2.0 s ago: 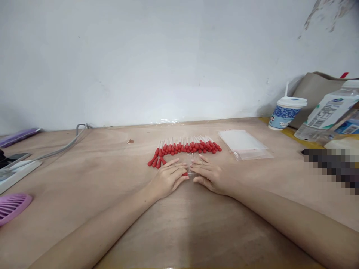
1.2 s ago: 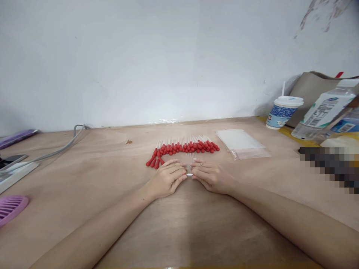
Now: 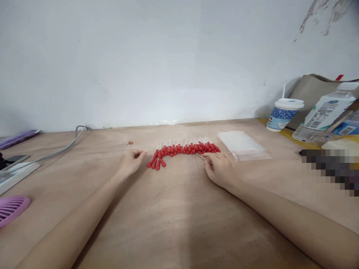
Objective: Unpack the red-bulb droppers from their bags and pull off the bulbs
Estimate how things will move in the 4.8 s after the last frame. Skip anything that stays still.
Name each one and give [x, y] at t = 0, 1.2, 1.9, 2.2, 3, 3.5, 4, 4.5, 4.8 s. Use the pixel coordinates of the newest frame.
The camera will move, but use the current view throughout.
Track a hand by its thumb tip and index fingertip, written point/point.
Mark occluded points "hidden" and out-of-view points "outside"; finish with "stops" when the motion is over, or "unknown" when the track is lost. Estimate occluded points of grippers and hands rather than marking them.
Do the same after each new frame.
red rubber bulb: hidden hidden hidden hidden hidden [161, 147] [184, 168] [188, 171] [190, 173]
clear glass dropper tube: hidden hidden hidden hidden hidden [167, 135] [198, 169] [196, 171] [195, 173]
left hand: [148, 151]/[147, 156] [148, 153]/[149, 158] [146, 152]/[145, 154] [146, 151]/[144, 153] [166, 146]/[161, 151] [159, 149]/[157, 151] [179, 171]/[178, 171] [190, 175]/[194, 165] [190, 175]/[196, 169]
right hand: [207, 161]/[203, 158] [193, 175]/[194, 166] [197, 181]/[196, 161] [198, 179]/[196, 160] [199, 179]/[197, 159] [198, 178]/[198, 157] [201, 176]/[198, 160] [200, 173]/[197, 172] [197, 175]/[193, 171]

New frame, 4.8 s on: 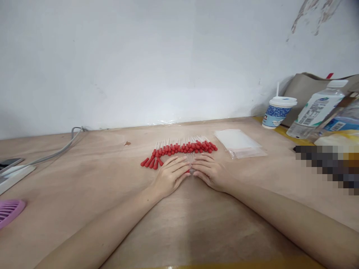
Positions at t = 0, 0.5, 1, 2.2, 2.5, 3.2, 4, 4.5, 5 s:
red rubber bulb: [188, 172] [190, 175] [185, 176] [137, 156] [136, 155] [138, 157] [141, 160] stops
clear glass dropper tube: [192, 172] [193, 175] [192, 176] [198, 158] hidden hidden hidden hidden hidden
red rubber bulb: hidden hidden hidden hidden hidden [153, 153] [178, 161] [184, 171] [188, 174]
clear glass dropper tube: hidden hidden hidden hidden hidden hidden [193, 159] [193, 171] [192, 174]
left hand: [188, 174]/[193, 167] [190, 177]/[194, 173] [186, 179]/[190, 176] [149, 153]/[145, 157] [146, 151]/[143, 156] [155, 151]/[151, 156] [173, 162]/[172, 162] [188, 176]/[190, 164] [189, 176]/[193, 169]
right hand: [195, 174]/[190, 170] [196, 176]/[194, 178] [198, 178]/[194, 177] [204, 161]/[200, 159] [198, 163]/[198, 160] [197, 165]/[198, 161] [202, 163]/[204, 144] [196, 172]/[192, 171] [195, 174]/[189, 172]

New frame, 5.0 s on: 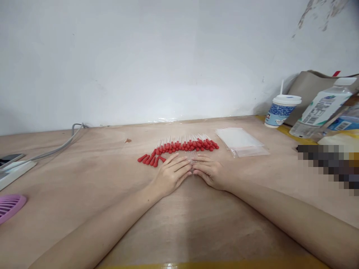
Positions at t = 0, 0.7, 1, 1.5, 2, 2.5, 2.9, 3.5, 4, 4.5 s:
red rubber bulb: [189, 172] [185, 176] [143, 147] [137, 152] [135, 151] [137, 153] [139, 155] [141, 158] stops
clear glass dropper tube: [193, 172] [193, 175] [202, 153] [200, 158] hidden hidden hidden hidden hidden hidden
red rubber bulb: hidden hidden hidden hidden hidden [153, 152] [148, 144] [185, 168] [188, 171] [189, 173]
clear glass dropper tube: hidden hidden hidden hidden hidden hidden [153, 135] [195, 168] [192, 170] [192, 173]
left hand: [190, 174]/[194, 167] [185, 176]/[187, 174] [152, 146]/[151, 144] [150, 153]/[144, 154] [147, 150]/[143, 153] [154, 152]/[149, 155] [148, 144]/[145, 148] [180, 169]/[180, 168] [188, 172]/[191, 168] [188, 176]/[192, 171]
right hand: [196, 172]/[190, 170] [202, 175]/[197, 174] [208, 157]/[204, 154] [204, 160]/[203, 161] [196, 165]/[197, 161] [200, 160]/[198, 157] [201, 159]/[199, 155] [197, 169]/[193, 165] [194, 172]/[190, 170] [196, 175]/[192, 176]

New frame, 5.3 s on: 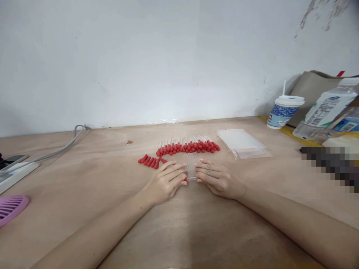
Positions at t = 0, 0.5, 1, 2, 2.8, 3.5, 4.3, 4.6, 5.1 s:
red rubber bulb: [185, 179] [139, 154] hidden hidden hidden hidden hidden hidden hidden
clear glass dropper tube: [193, 179] [203, 155] [201, 158] hidden hidden hidden hidden hidden hidden
red rubber bulb: hidden hidden hidden [159, 151] [176, 157] [184, 173] [186, 176] [184, 178] [164, 164]
clear glass dropper tube: hidden hidden hidden hidden [187, 149] [190, 173] [190, 176] [190, 178] [201, 157]
left hand: [185, 181]/[188, 178] [147, 155]/[147, 151] [152, 154]/[147, 153] [168, 149]/[163, 148] [173, 158]/[172, 160] [186, 175]/[188, 170] [187, 179]/[189, 175] [185, 181]/[188, 178] [158, 156]/[160, 153]
right hand: [201, 180]/[194, 178] [210, 158]/[206, 155] [206, 160]/[203, 160] [197, 167]/[197, 162] [199, 165]/[199, 148] [195, 174]/[193, 173] [194, 178]/[190, 179] [196, 181]/[192, 180] [208, 160]/[202, 156]

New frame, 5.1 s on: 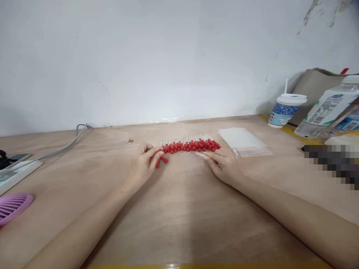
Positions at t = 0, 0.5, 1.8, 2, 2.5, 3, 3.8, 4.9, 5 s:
red rubber bulb: [165, 163] [149, 152] hidden hidden hidden hidden hidden hidden hidden
red rubber bulb: hidden hidden hidden hidden hidden hidden [183, 170] [187, 177] [186, 176]
left hand: [160, 154]/[162, 152] [152, 153]/[149, 152] [175, 150]/[172, 146] [183, 145]/[176, 145] [185, 143]/[177, 146] [181, 142]/[176, 143] [179, 175]/[178, 174] [187, 179]/[191, 176] [186, 180]/[190, 177]
right hand: [209, 159]/[203, 155] [208, 159]/[205, 160] [194, 180]/[195, 157] [190, 179]/[195, 155] [183, 176]/[196, 154] [186, 169]/[195, 154] [197, 173]/[193, 168] [196, 178]/[193, 179] [196, 179]/[193, 179]

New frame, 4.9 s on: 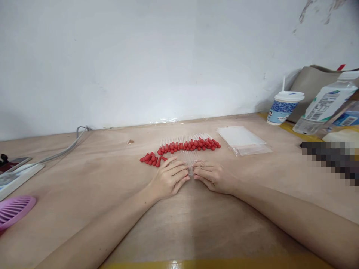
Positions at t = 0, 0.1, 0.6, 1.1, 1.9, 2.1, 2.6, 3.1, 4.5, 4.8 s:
red rubber bulb: [187, 176] [186, 175] [184, 179] [142, 145] hidden hidden hidden hidden hidden hidden
clear glass dropper tube: [192, 176] [192, 175] [191, 178] [199, 153] hidden hidden hidden hidden hidden hidden
red rubber bulb: hidden hidden hidden hidden hidden hidden hidden [168, 146] [183, 173] [184, 174]
left hand: [187, 178]/[191, 175] [186, 179]/[190, 176] [183, 181]/[187, 178] [145, 147]/[147, 144] [172, 170]/[169, 164] [178, 176]/[173, 168] [180, 173]/[176, 162] [175, 146]/[169, 148] [186, 177]/[189, 170] [185, 176]/[189, 172]
right hand: [196, 177]/[193, 178] [196, 178]/[193, 178] [199, 179]/[194, 179] [205, 157]/[198, 153] [175, 167]/[182, 166] [171, 171]/[182, 168] [196, 154]/[197, 157] [201, 160]/[203, 165] [195, 174]/[189, 171] [192, 175]/[186, 170]

